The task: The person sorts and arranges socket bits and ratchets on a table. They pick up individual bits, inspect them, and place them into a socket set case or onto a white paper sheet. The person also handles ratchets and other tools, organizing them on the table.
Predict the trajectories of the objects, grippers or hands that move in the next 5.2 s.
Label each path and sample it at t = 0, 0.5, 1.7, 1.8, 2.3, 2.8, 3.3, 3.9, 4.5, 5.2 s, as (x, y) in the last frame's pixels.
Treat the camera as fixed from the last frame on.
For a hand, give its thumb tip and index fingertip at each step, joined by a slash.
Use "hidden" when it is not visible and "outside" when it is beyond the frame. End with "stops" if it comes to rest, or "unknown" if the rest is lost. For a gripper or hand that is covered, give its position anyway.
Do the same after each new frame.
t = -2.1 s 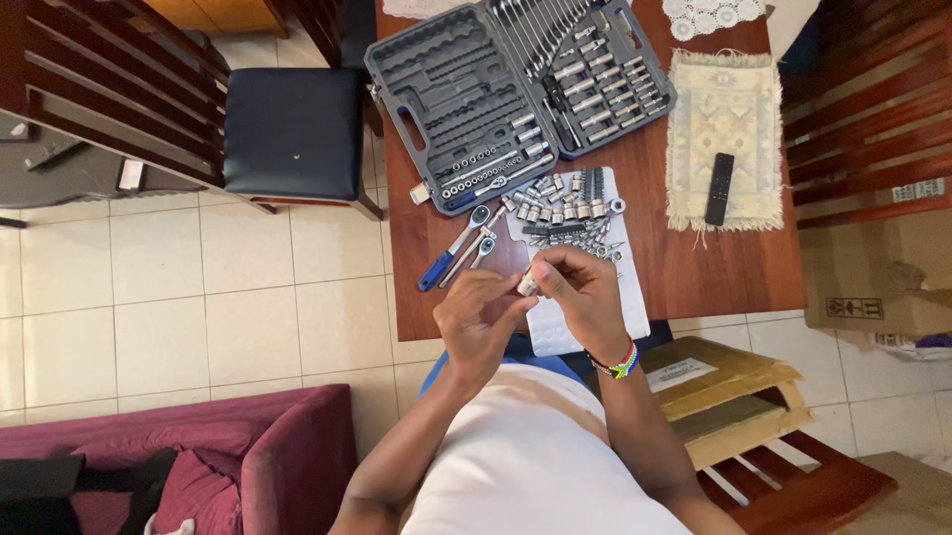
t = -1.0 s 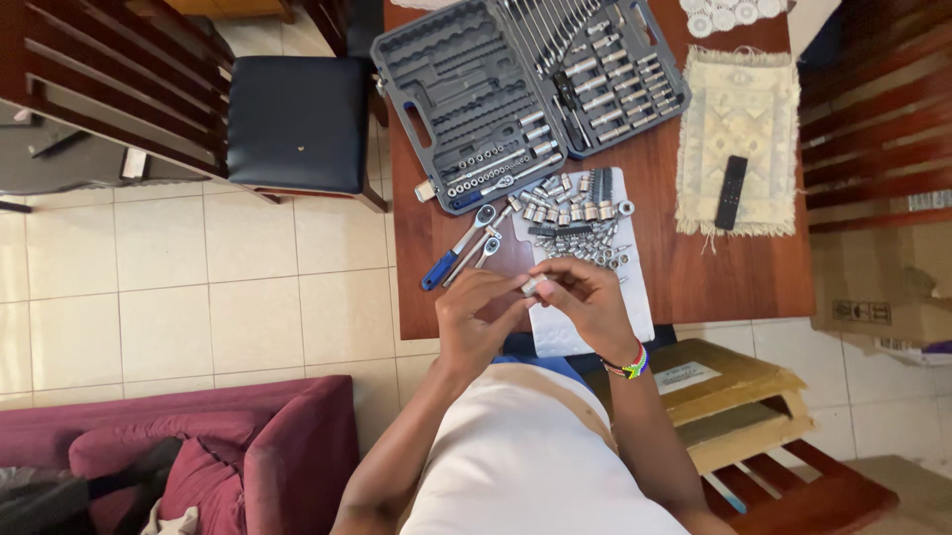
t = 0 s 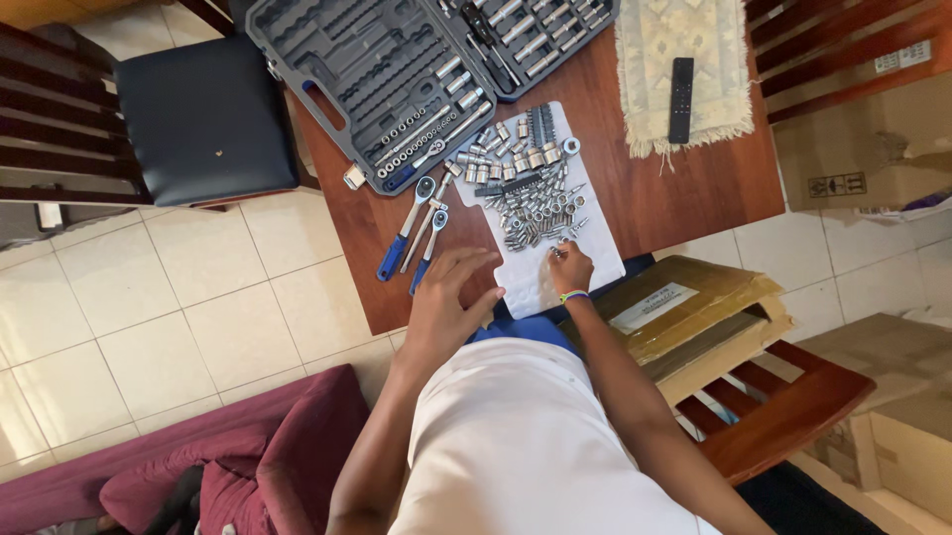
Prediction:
small chrome socket: (387, 140) (387, 140) (387, 140) (387, 140) (382, 139) (413, 186) (497, 274) (494, 268) (485, 281) (488, 277)
left hand: (502, 293)/(493, 258) (504, 285)/(497, 252) (385, 147)/(380, 140) (387, 146)/(381, 141) (384, 141)/(379, 141) (412, 185)/(409, 180) (491, 281)/(489, 263) (484, 281)/(484, 259) (475, 272)/(489, 262) (475, 269)/(486, 256)
right hand: (551, 254)/(560, 248) (550, 246)/(556, 244) (539, 239)/(539, 235) (539, 237)/(538, 234) (531, 241)/(530, 237) (506, 242)/(502, 229) (505, 284)/(497, 255) (506, 276)/(501, 250) (484, 302)/(500, 263) (493, 298)/(507, 271)

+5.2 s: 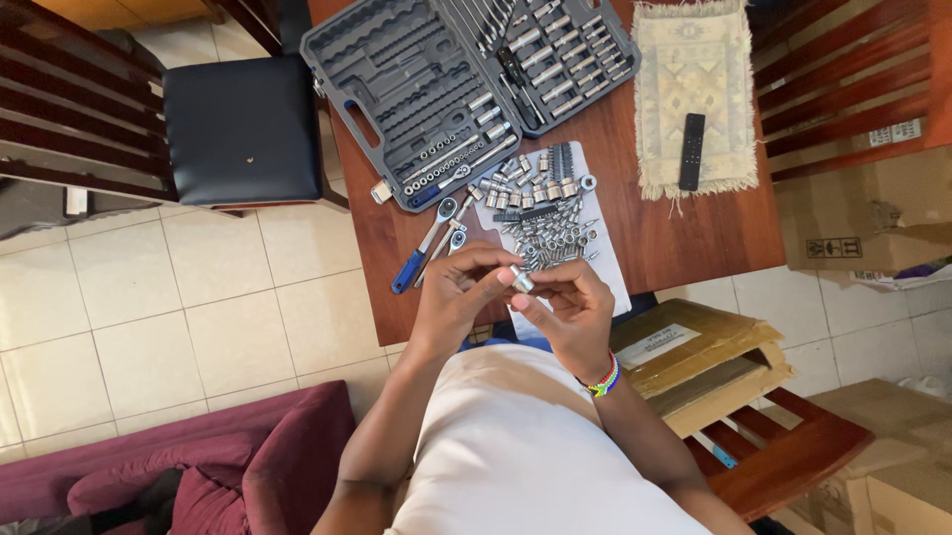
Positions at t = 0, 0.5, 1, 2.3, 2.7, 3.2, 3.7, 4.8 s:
small chrome socket: (521, 279) (529, 279) (554, 257) (555, 274) (538, 266) hidden hidden hidden
small chrome socket: (424, 155) (424, 155) (424, 155) (424, 155) (424, 155) (424, 155) (423, 155) (590, 276)
left hand: (508, 272)/(518, 262) (517, 287)/(519, 261) (459, 297)/(452, 274) (435, 357)/(426, 345) (438, 233)/(435, 226) (423, 165)/(419, 158) (422, 159)/(420, 157) (573, 288)/(576, 260)
right hand: (521, 301)/(536, 278) (530, 292)/(530, 270) (557, 255)/(554, 251) (549, 281)/(552, 268) (521, 263)/(525, 257) (514, 257)/(518, 251) (536, 253)/(536, 250) (590, 291)/(597, 270)

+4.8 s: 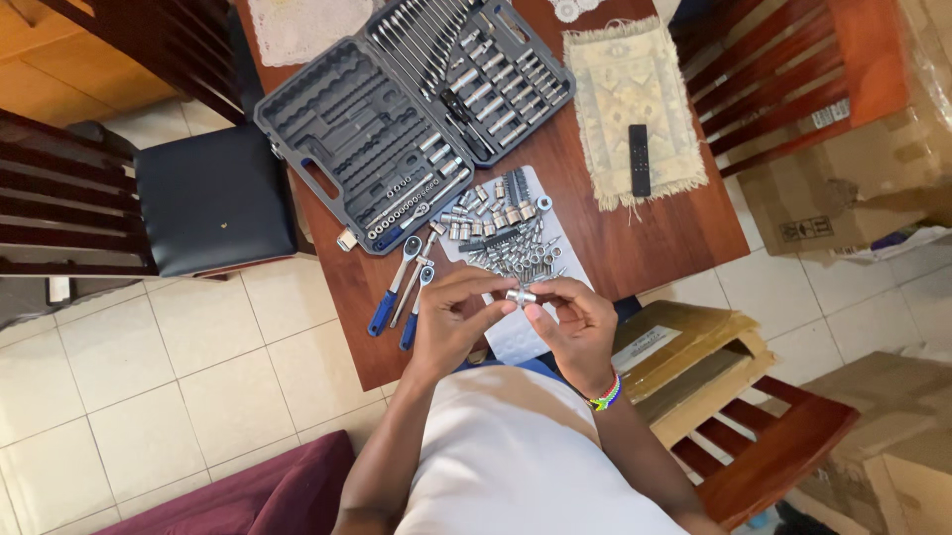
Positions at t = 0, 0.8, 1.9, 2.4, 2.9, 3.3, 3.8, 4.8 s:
small chrome socket: (521, 296) (520, 310) (513, 301) (532, 291) (581, 277) (561, 290) (556, 287) hidden
left hand: (512, 309)/(511, 281) (511, 315)/(518, 294) (501, 300)/(511, 285) (524, 300)/(526, 283) (564, 294)/(558, 272) (519, 297)/(516, 282) (516, 295)/(512, 281) (395, 199)/(390, 196)
right hand: (531, 310)/(536, 288) (521, 320)/(539, 313) (514, 319)/(529, 298) (533, 309)/(537, 281) (577, 286)/(579, 274) (555, 293)/(561, 287) (553, 295)/(553, 285) (537, 322)/(536, 310)

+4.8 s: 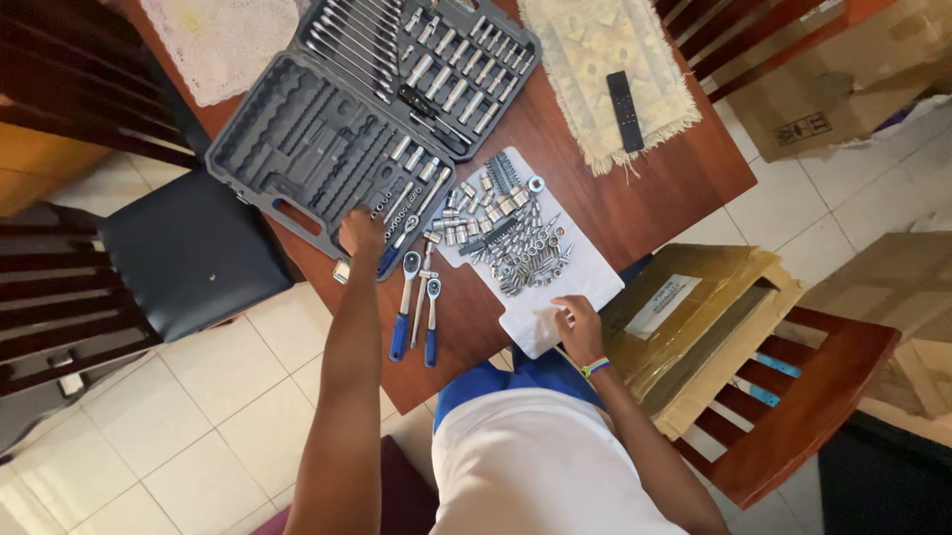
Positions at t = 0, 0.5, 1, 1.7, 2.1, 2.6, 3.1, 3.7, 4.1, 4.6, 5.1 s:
small chrome socket: (373, 213) (371, 213) (438, 294) (536, 378) (569, 379) (571, 372) (568, 361) (518, 303) (531, 294) (532, 289) hidden
left hand: (379, 215)/(372, 213) (376, 209)/(371, 212) (432, 288)/(429, 277) (522, 366)/(524, 345) (547, 368)/(558, 352) (553, 359)/(556, 337) (552, 353)/(556, 333) (523, 300)/(517, 295) (534, 292)/(529, 290) (534, 290)/(528, 286) (509, 290)/(504, 287)
right hand: (558, 312)/(554, 301) (543, 315)/(541, 310) (506, 311)/(498, 287) (542, 368)/(541, 341) (567, 366)/(571, 339) (564, 363)/(576, 341) (560, 357)/(569, 334) (622, 310)/(624, 291) (611, 322)/(611, 303) (624, 317)/(622, 299) (605, 311)/(605, 294)

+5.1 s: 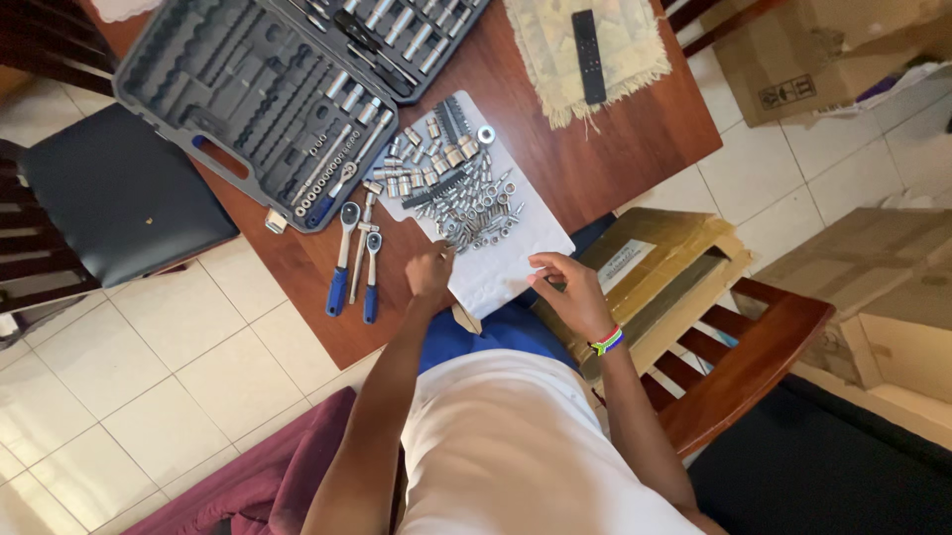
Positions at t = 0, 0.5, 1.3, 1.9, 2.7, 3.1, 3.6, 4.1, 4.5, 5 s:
small chrome socket: (314, 150) (314, 150) (314, 147) (397, 234) (422, 295) (421, 298) (432, 294) (452, 263) (470, 256) (470, 247)
left hand: (453, 250)/(448, 247) (337, 177)/(324, 169) (309, 143)/(313, 148) (392, 243)/(392, 225) (414, 286)/(415, 265) (419, 287)/(426, 266) (423, 287)/(429, 268) (473, 263)/(465, 256) (475, 259)/(472, 255) (478, 254)/(473, 251)
right hand: (530, 278)/(533, 260) (488, 277)/(492, 257) (467, 257)/(469, 238) (443, 264)/(433, 228) (438, 301)/(445, 281) (432, 300)/(438, 299) (441, 303)/(451, 275) (567, 245)/(566, 236) (570, 275)/(569, 266) (583, 280)/(582, 273)

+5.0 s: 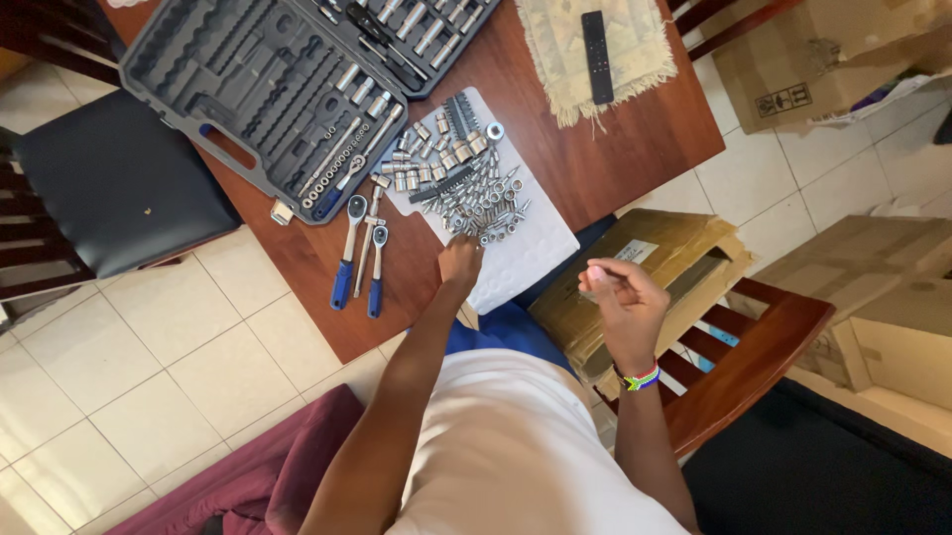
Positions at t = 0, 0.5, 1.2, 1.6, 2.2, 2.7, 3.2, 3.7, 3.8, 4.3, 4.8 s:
small chrome socket: (330, 132) (330, 132) (330, 132) (317, 129) (395, 251) (422, 328) (428, 371) (435, 369) (436, 368) (455, 323) (462, 261)
left hand: (482, 249)/(477, 246) (419, 240)/(411, 241) (327, 142)/(330, 138) (328, 136)/(331, 134) (405, 247)/(406, 230) (428, 310)/(426, 292) (445, 326)/(448, 304) (442, 334)/(449, 319) (442, 332)/(449, 319) (453, 305)/(462, 286) (468, 261)/(465, 254)
right hand: (595, 270)/(593, 264) (544, 263)/(539, 273) (397, 286)/(403, 299) (435, 259)/(434, 274) (431, 270)/(429, 231) (448, 313)/(449, 287) (447, 340)/(454, 345) (457, 339)/(466, 315) (459, 339)/(467, 317) (472, 308)/(478, 285) (560, 263)/(556, 246)

